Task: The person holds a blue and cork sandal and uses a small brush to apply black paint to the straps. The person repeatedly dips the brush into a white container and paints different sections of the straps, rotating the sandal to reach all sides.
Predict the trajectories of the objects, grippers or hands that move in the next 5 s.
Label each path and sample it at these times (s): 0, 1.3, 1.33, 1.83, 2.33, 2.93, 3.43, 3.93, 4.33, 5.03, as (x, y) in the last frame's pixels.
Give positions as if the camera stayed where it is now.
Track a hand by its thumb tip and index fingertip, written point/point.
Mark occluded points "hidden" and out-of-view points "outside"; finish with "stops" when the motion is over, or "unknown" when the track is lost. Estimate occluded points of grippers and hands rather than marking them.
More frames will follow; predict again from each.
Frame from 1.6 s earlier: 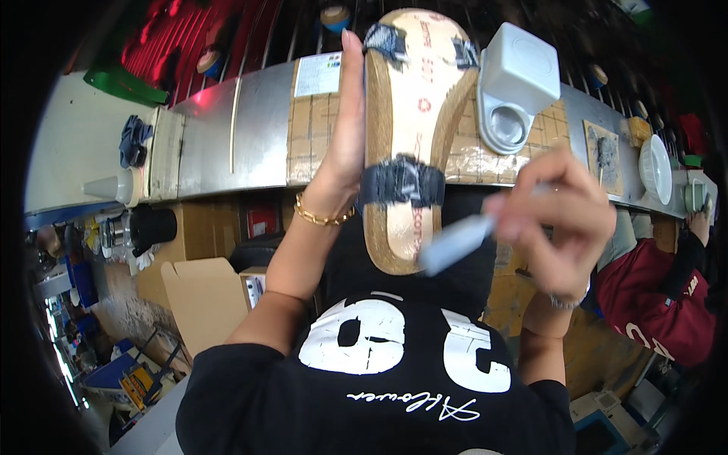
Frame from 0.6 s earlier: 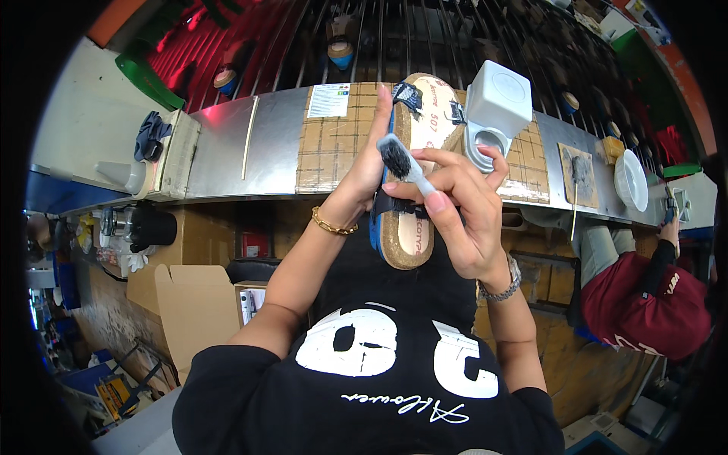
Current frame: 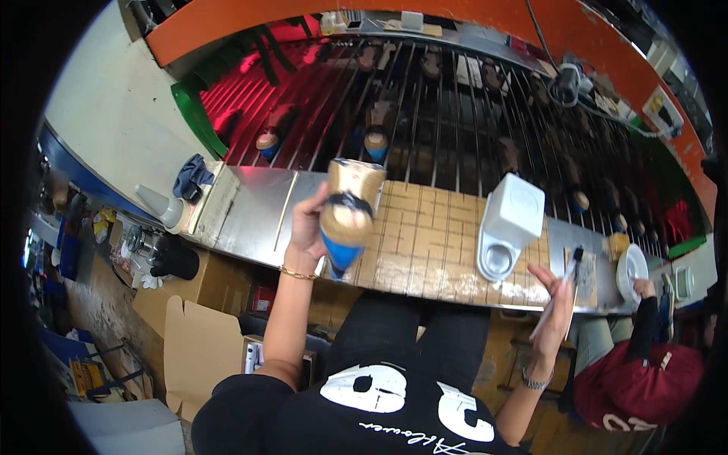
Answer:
blue and cork sandal: (349, 214) (363, 130) (368, 129) (377, 118) (415, 137) (414, 142) (440, 153) stops
small white brush with black bristles: (561, 287) (583, 289) (585, 293) (579, 285) (589, 299) (579, 295) (582, 269) (569, 268) (569, 278) (574, 307)
left hand: (319, 176)/(358, 177) (368, 148)/(328, 131) (371, 149)/(333, 134) (370, 107)/(361, 113) (422, 161)/(406, 139) (413, 170)/(401, 156) (547, 299)/(555, 277) (541, 288)/(555, 266) (545, 286)/(556, 268) (548, 290)/(555, 268)
right hand: (567, 282)/(545, 272) (556, 287)/(583, 285) (557, 288)/(583, 287) (558, 276)/(574, 285) (583, 293)/(581, 293) (581, 302)/(575, 300) (581, 278)/(585, 271) (569, 274)/(570, 274) (567, 291)/(571, 284) (580, 312)/(572, 301)

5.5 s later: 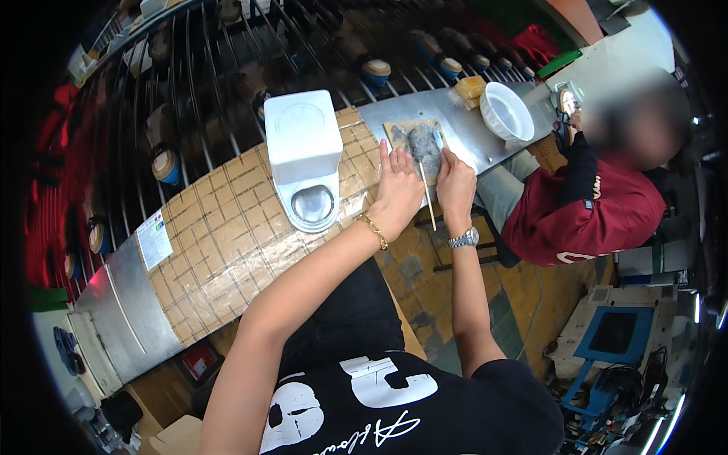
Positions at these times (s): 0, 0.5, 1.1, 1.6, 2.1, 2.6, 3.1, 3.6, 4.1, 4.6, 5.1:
small white brush with black bristles: (441, 148) (447, 177) (466, 139) (468, 177) (462, 172) (465, 151) (454, 159) (433, 151) (432, 163) (444, 181) (468, 190)
left hand: (415, 181)/(404, 153) (414, 180)/(405, 161) (414, 176)/(408, 173) (416, 181)/(404, 156) stops
right hand: (446, 153)/(446, 150) (450, 190)/(451, 183) (450, 164)/(452, 165) (473, 172)/(460, 181) (467, 170)/(469, 167) (470, 152)/(470, 147) (460, 158)/(445, 149) (434, 164)/(437, 152) (431, 191)/(433, 188) (451, 198)/(450, 194) (482, 194)/(453, 178)

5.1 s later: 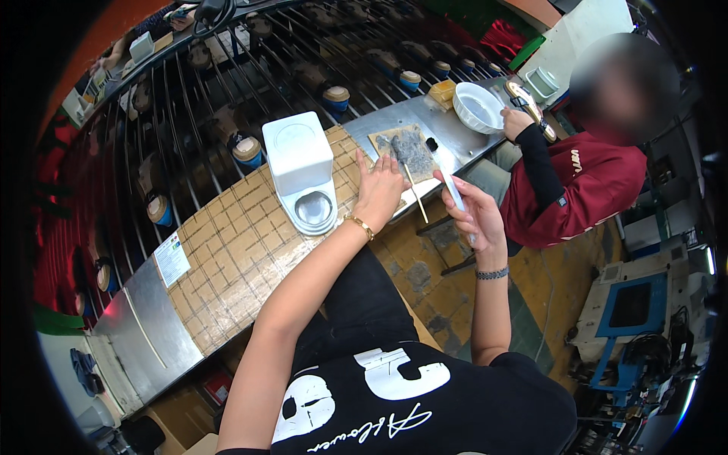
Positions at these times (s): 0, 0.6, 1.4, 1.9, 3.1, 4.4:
small white brush with black bristles: (448, 180) (422, 169) (389, 184) (338, 195) (342, 207) (325, 201)
blue and cork sandal: (240, 139) (240, 139) (205, 143) (220, 310) (205, 323) (296, 271)
left hand: (407, 184)/(390, 159) (262, 148)/(258, 154) (174, 151)/(203, 140) (172, 342)/(219, 233) (232, 272)/(160, 260) (271, 261)/(237, 242)
right hand: (460, 180)/(433, 172) (433, 176)/(402, 169) (392, 192)/(386, 181) (350, 199)/(342, 191) (353, 204)/(351, 206) (345, 198)/(331, 179)

